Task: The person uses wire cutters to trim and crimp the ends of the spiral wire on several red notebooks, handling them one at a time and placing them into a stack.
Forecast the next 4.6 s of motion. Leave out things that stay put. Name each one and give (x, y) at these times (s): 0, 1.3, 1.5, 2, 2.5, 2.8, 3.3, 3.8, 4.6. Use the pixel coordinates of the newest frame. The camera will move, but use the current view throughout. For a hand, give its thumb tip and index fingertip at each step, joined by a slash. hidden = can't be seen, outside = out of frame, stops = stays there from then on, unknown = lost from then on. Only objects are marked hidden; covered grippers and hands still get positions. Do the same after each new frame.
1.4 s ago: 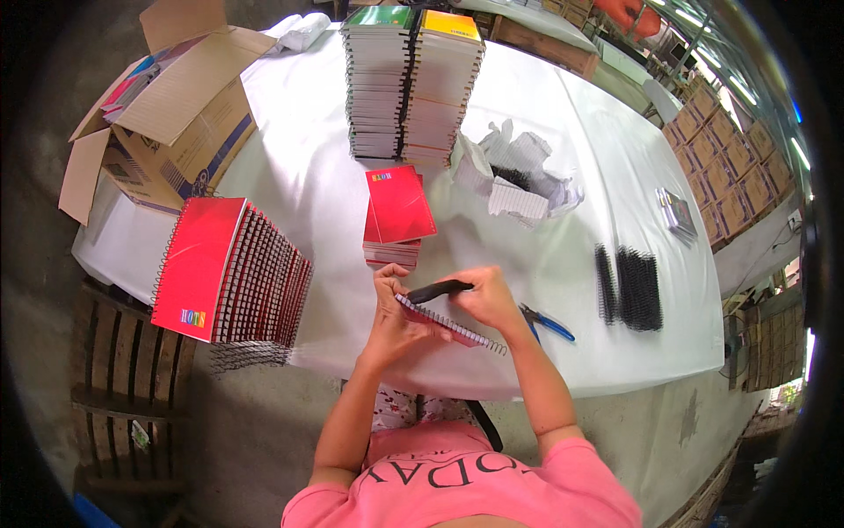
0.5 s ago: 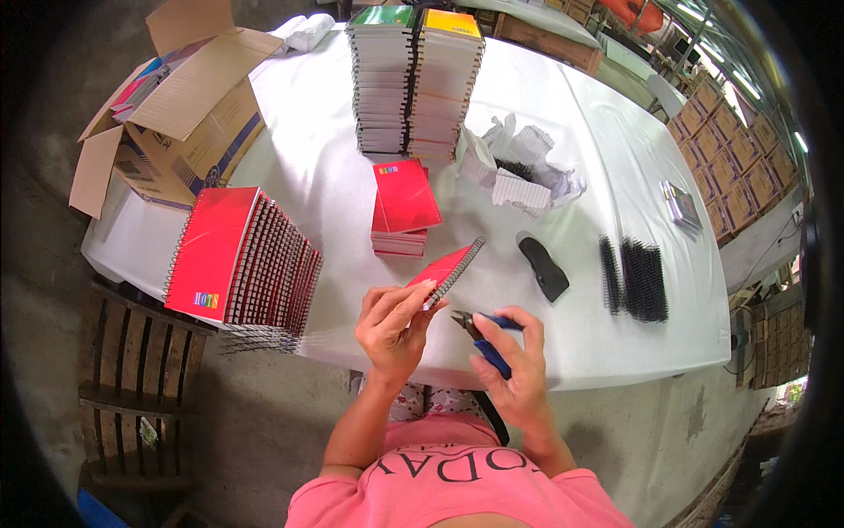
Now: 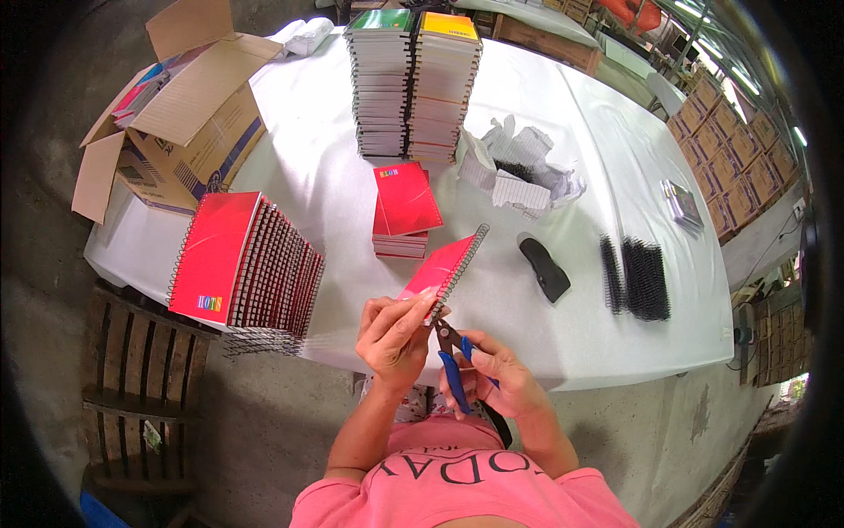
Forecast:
red spiral notebook: (442, 271) (192, 287) (213, 267) (210, 253) stops
red spiral notebook: (407, 198) (407, 198) (407, 198) (407, 198) (429, 185) (440, 296) (449, 301) (439, 306) (440, 308)
blue-handled wire cutters: (454, 354) (551, 324) (562, 320) stops
left hand: (432, 309)/(431, 292) (160, 320)/(170, 270) (167, 319)/(182, 266) (155, 332)/(173, 274) outside/(330, 488) (472, 348)/(466, 308) (478, 315)/(455, 294) (476, 319)/(451, 307) (477, 319)/(457, 305)
right hand: (454, 372)/(445, 332) (175, 291)/(118, 264) (223, 198)/(216, 146) (266, 182)/(271, 171) (448, 220)/(460, 215) (473, 319)/(469, 303) (601, 268)/(611, 251) (628, 248)/(631, 235) (604, 256)/(611, 236)

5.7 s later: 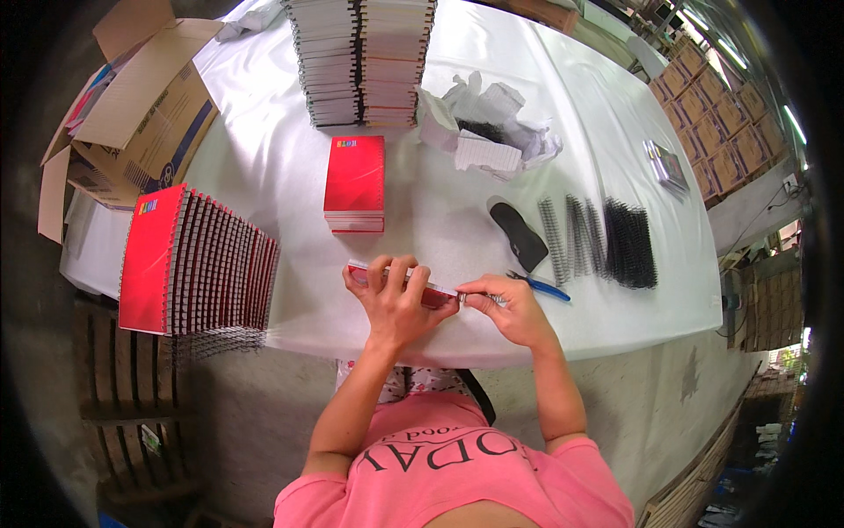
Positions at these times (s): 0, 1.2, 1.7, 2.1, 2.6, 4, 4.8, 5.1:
red spiral notebook: (402, 285) (408, 291) (417, 295) (413, 290) (419, 291) (410, 256) (416, 263) (383, 258)
blue-handled wire cutters: (541, 286) (541, 286) (541, 286) (541, 286) (541, 286) (445, 317) (440, 351) (504, 300)
black rubber pad: (518, 235) (468, 283) (493, 302) (472, 276) (411, 259) (430, 239) stops
black spiral wire coil: (485, 298) (491, 317) (453, 307) (452, 301) (433, 289) (418, 258) (434, 264) (370, 244)
left hand: (452, 295)/(424, 279) (448, 308)/(417, 285) (438, 301)/(405, 287) (437, 304)/(393, 271) (435, 298)/(375, 254) (406, 294)/(391, 283) (423, 303)/(402, 303) (363, 277)/(343, 281)
right hand: (468, 299)/(461, 290) (469, 288)/(461, 282) (472, 278)/(456, 267) (454, 270)/(434, 259) (426, 264)/(408, 252) (436, 341)/(435, 299) (461, 347)/(429, 335) (494, 318)/(500, 285)

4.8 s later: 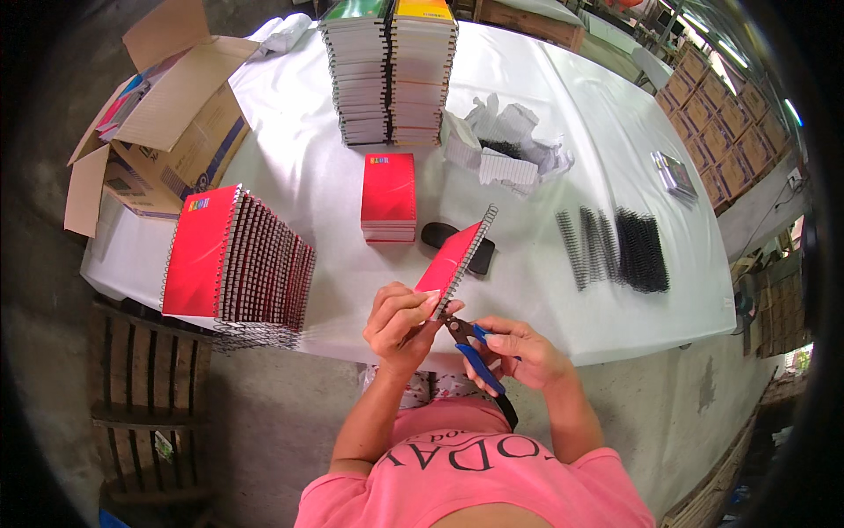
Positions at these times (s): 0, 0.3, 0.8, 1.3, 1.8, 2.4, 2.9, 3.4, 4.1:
red spiral notebook: (448, 264) (420, 257) (224, 281) (194, 255) stops
red spiral notebook: (388, 187) (388, 187) (388, 187) (388, 187) (408, 185) (403, 303) (406, 295) stops
blue-handled wire cutters: (470, 346) (525, 305) (543, 293) stops
black spiral wire coil: (467, 260) (415, 239) (126, 309) (137, 266) (147, 254) hidden hidden hidden hidden
black spiral wire coil: hidden hidden hidden hidden hidden (591, 239) (595, 236) (499, 280) (480, 290)
left hand: (453, 304)/(435, 301) (400, 278)/(381, 282) (231, 338)/(189, 349) (169, 285)/(175, 270) (327, 494)/(294, 473) (424, 303)/(426, 279) (452, 298)/(425, 290) (454, 299)/(425, 297) (456, 304)/(429, 290)
right hand: (489, 342)/(458, 334) (516, 322)/(521, 291) (305, 218)/(311, 137) (222, 208)/(223, 179) (411, 197)/(431, 182) (462, 305)/(452, 283) (606, 252)/(601, 232) (495, 287)/(486, 274) (472, 306)/(467, 291)

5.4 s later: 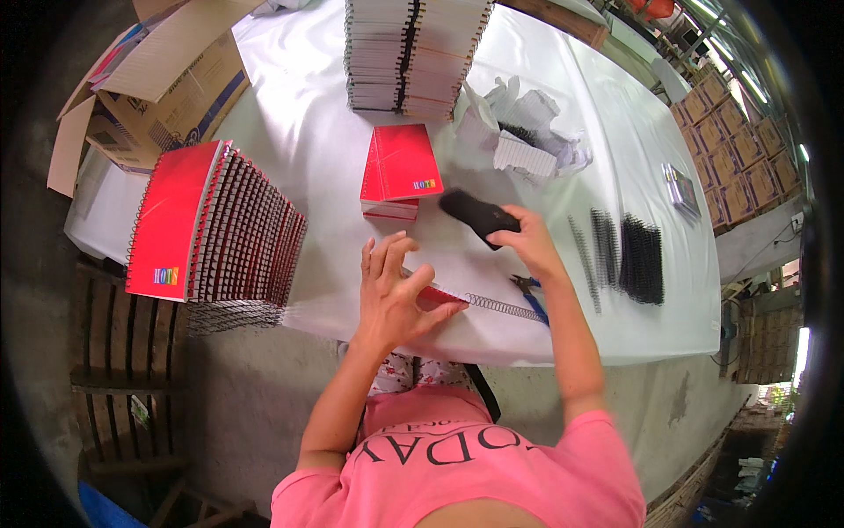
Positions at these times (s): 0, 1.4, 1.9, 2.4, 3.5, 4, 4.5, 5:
red spiral notebook: (429, 296) (431, 284) (432, 288) (441, 282) (421, 242) (436, 256) (303, 236) (157, 187)
blue-handled wire cutters: (531, 294) (531, 294) (531, 294) (531, 294) (445, 330) (527, 297) (544, 312) (544, 312)
black rubber pad: (479, 216) (461, 254) (447, 270) (499, 235) stops
black spiral wire coil: (504, 308) (460, 290) (445, 289) (450, 271) (442, 244) (436, 234) (237, 228) hidden
left hand: (454, 306)/(422, 288) (445, 292)/(395, 250) (446, 298)/(394, 245) (417, 264)/(409, 257) (432, 281)/(421, 260) (395, 257)/(365, 228) (203, 386)/(114, 350) (139, 273)/(154, 226)
right hand: (496, 241)/(492, 219) (464, 267)/(452, 253) (442, 260)/(426, 249) (529, 297)/(542, 247) (459, 337)/(442, 308) (511, 308)/(532, 278) (363, 177)/(358, 116) (110, 166)/(71, 157)

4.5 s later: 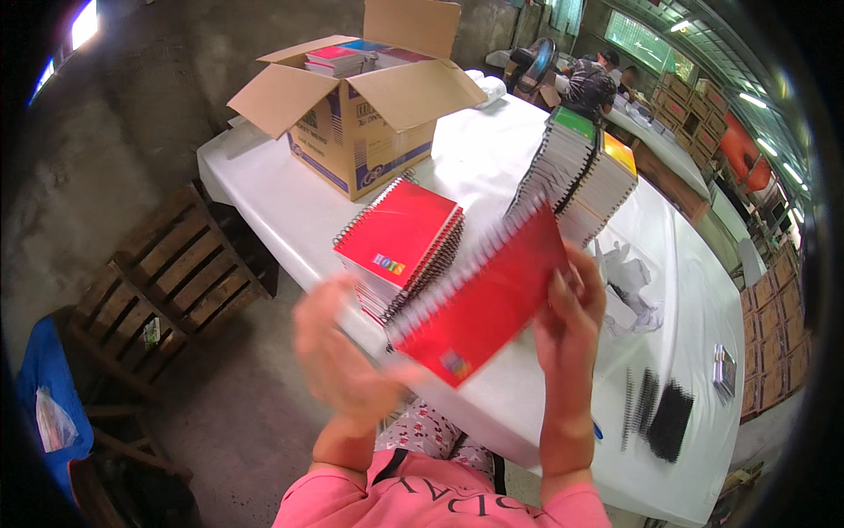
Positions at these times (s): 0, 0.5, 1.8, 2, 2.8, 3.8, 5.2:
red spiral notebook: (485, 297) (432, 206) (406, 230) stops
red spiral notebook: (533, 284) (533, 284) (540, 284) (536, 277) (479, 369) (491, 370) (501, 379)
black spiral wire coil: (468, 268) hidden (438, 247) stops
black spiral wire coil: (628, 409) (628, 409) (628, 409) (628, 409) (634, 388) (558, 386) (559, 395)
left hand: (419, 346)/(350, 280) (340, 244)/(355, 219) (488, 439)/(499, 407) (517, 326)/(506, 301) (495, 387)/(495, 367) (523, 387)/(516, 366) (518, 394)/(511, 365)
right hand: (557, 279)/(562, 244) (401, 163)/(367, 124) (537, 297)/(555, 303) (538, 299)/(556, 301) (626, 412)/(634, 395) (549, 396)/(550, 385) (576, 378)/(575, 348)

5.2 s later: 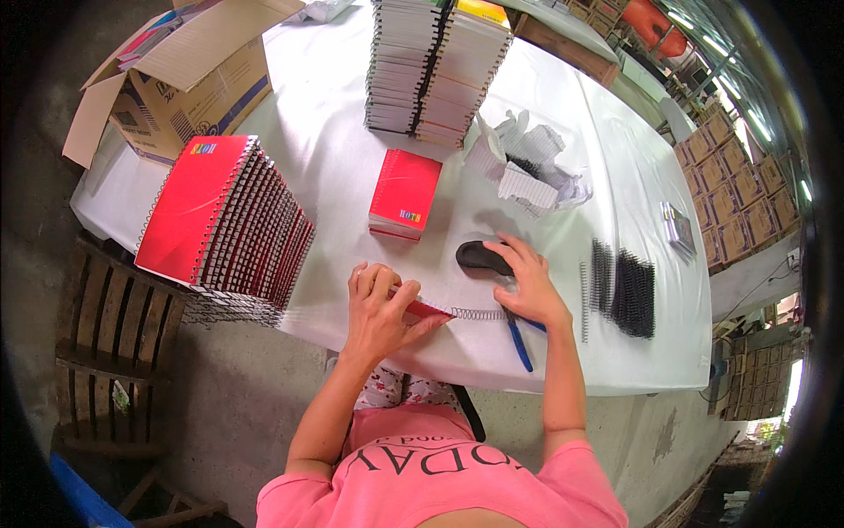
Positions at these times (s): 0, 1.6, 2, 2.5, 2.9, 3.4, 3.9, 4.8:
red spiral notebook: (411, 308) (424, 304) (426, 299) (427, 269) (433, 257) (430, 258) (421, 263) (197, 204)
blue-handled wire cutters: (520, 331) (520, 331) (520, 331) (516, 332) (471, 325) (438, 345) (550, 313) (550, 313)
black rubber pad: (485, 259) (439, 274) (422, 268) (508, 257) stops
black spiral wire coil: (480, 314) (435, 313) (431, 302) (418, 263) (442, 261) (445, 263) (411, 251) (82, 224)
left hand: (437, 318)/(413, 290) (440, 314)/(389, 266) (434, 305)/(388, 268) (417, 279)/(408, 263) (425, 287)/(422, 262) (421, 293)/(420, 272) (372, 265)/(336, 231) (171, 265)/(140, 220)
right hand: (502, 279)/(488, 247) (440, 283)/(424, 269) (445, 267)/(432, 251) (511, 350)/(536, 319) (457, 352)/(470, 308) (442, 360)/(437, 315) (506, 310)/(531, 282) (237, 147)/(247, 107)

